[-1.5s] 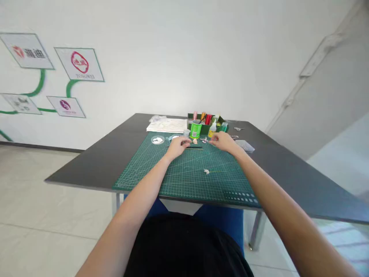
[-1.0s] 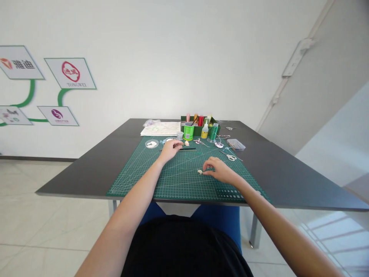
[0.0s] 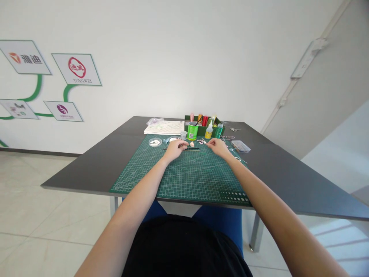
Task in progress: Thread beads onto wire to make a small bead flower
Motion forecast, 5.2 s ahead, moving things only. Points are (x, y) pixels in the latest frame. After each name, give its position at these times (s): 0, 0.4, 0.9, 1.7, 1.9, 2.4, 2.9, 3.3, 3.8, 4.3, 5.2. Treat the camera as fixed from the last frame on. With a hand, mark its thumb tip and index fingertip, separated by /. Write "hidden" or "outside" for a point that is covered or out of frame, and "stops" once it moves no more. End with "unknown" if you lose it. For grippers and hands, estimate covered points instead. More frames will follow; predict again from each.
dark stem with peach flower: (188, 145) (189, 145) (190, 145) (180, 144) (178, 142) (179, 145) (181, 148) (186, 152) (188, 153) (187, 150) (180, 146)
left hand: (186, 148)/(189, 146) (187, 147)/(190, 145) (188, 148)/(191, 146) (182, 145)/(183, 144) (180, 144)/(181, 142) (178, 146)/(180, 145) (179, 149)/(181, 150) (184, 153)/(185, 154) (186, 154)/(187, 155) (187, 152)/(187, 152) (181, 148)/(182, 147)
right hand: (207, 145)/(208, 146) (206, 143)/(206, 144) (206, 142)/(205, 142) (181, 149)/(181, 150) (184, 147)/(181, 148) (186, 152)/(179, 151) (186, 152)/(182, 154) (194, 144)/(188, 144) (196, 143)/(191, 141) (193, 149)/(189, 147) (189, 159)/(181, 159)

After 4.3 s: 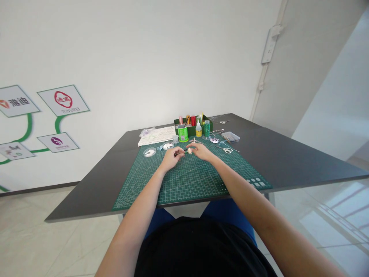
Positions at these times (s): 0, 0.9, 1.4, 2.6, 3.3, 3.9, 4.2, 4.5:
dark stem with peach flower: (184, 152) (177, 150) (179, 151) (185, 154) (180, 149) (176, 146) (167, 145) (157, 143)
left hand: (185, 155)/(184, 154) (178, 152)/(179, 151) (179, 152)/(181, 151) (185, 155)/(187, 156) (182, 150)/(181, 149) (179, 148)/(178, 146) (171, 143)/(170, 141) (160, 139)/(158, 137)
right hand: (190, 150)/(186, 149) (187, 161)/(181, 163) (187, 159)/(181, 160) (191, 145)/(184, 145) (188, 151)/(183, 150) (187, 150)/(181, 149) (193, 142)/(188, 141) (196, 139)/(194, 139)

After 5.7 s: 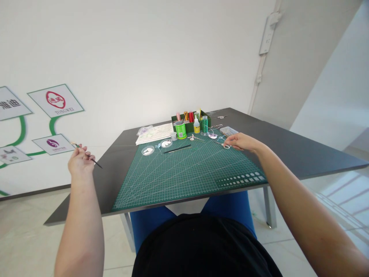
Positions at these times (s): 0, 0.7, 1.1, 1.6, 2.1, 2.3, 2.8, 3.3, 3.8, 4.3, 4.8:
dark stem with peach flower: (85, 155) (68, 162) (58, 168) (46, 167) (70, 147) (81, 144) (89, 137) (91, 138) (104, 141) (98, 146) (85, 151)
left hand: (85, 148)/(82, 146) (70, 155)/(64, 154) (60, 159)/(49, 161) (52, 164)/(37, 166) (71, 140)/(63, 143) (84, 136)/(78, 138) (92, 129)/(85, 131) (95, 131)/(88, 133) (107, 135)/(103, 139) (100, 140)/(97, 143) (84, 142)/(86, 147)
right hand: (222, 144)/(225, 147) (237, 144)/(240, 149) (248, 150)/(249, 154) (253, 143)/(246, 143) (261, 132)/(249, 133) (259, 137)/(251, 132) (232, 144)/(232, 142) (208, 139)/(208, 136) (188, 146)/(189, 145) (162, 147)/(159, 148) unknown

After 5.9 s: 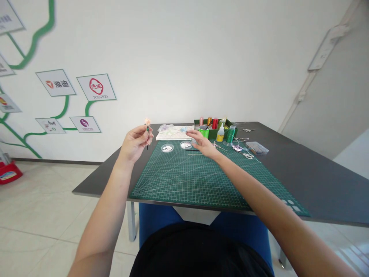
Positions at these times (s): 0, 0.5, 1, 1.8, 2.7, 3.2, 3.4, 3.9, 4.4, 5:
dark stem with peach flower: (148, 135) (181, 149) (181, 151) (184, 148) (180, 146) (191, 145) (198, 143) (197, 139) (198, 150) (207, 160)
light blue flower sprig on wire: (184, 129) (191, 122) (201, 121) (204, 140) (211, 143) (216, 145) stops
left hand: (152, 134)/(150, 132) (186, 145)/(185, 141) (188, 147)/(186, 145) (194, 142)/(191, 141) (191, 144)/(187, 143) (202, 137)/(199, 136) (207, 135)/(203, 135) (202, 138)/(200, 136) (199, 150)/(200, 151) (208, 162)/(206, 163)
right hand: (191, 144)/(185, 135) (191, 141)/(187, 129) (199, 137)/(197, 126) (207, 143)/(204, 141) (205, 147)/(205, 147) (215, 141)/(214, 138) (202, 147)/(196, 143) (212, 141)/(210, 145) (208, 157)/(203, 159) (216, 152)/(211, 154)

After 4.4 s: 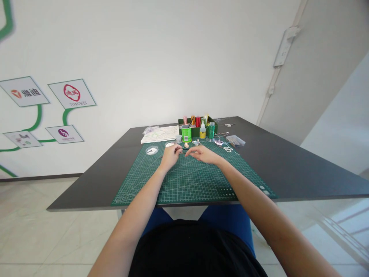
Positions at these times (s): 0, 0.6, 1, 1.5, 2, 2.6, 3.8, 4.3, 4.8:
dark stem with peach flower: (180, 149) (189, 159) (192, 161) (193, 158) (188, 151) (182, 148) (188, 155) stops
left hand: (181, 149)/(183, 150) (190, 160)/(189, 161) (192, 162)/(191, 164) (192, 160)/(193, 161) (188, 154)/(190, 153) (182, 149)/(184, 147) (186, 157)/(190, 156) stops
right hand: (189, 156)/(186, 158) (195, 150)/(192, 152) (196, 147)/(190, 148) (194, 149)/(189, 147) (193, 154)/(189, 152) (192, 157)/(187, 157) (195, 151)/(188, 151) stops

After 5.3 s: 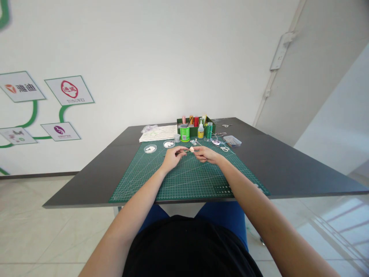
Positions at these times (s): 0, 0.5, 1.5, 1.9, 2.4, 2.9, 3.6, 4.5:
dark stem with peach flower: (186, 152) (184, 149) (180, 146) (179, 145) (179, 146) (178, 145) (178, 148) (185, 154)
left hand: (186, 153)/(188, 150) (184, 151)/(186, 149) (182, 148)/(182, 146) (181, 147)/(181, 145) (181, 148)/(182, 146) (181, 147)/(181, 145) (179, 150)/(181, 147) (183, 156)/(188, 155)
right hand: (192, 154)/(189, 153) (192, 151)/(189, 150) (197, 145)/(196, 147) (203, 144)/(199, 139) (185, 156)/(181, 143) (187, 151)/(184, 151) (186, 156)/(182, 156) (192, 147)/(186, 145)

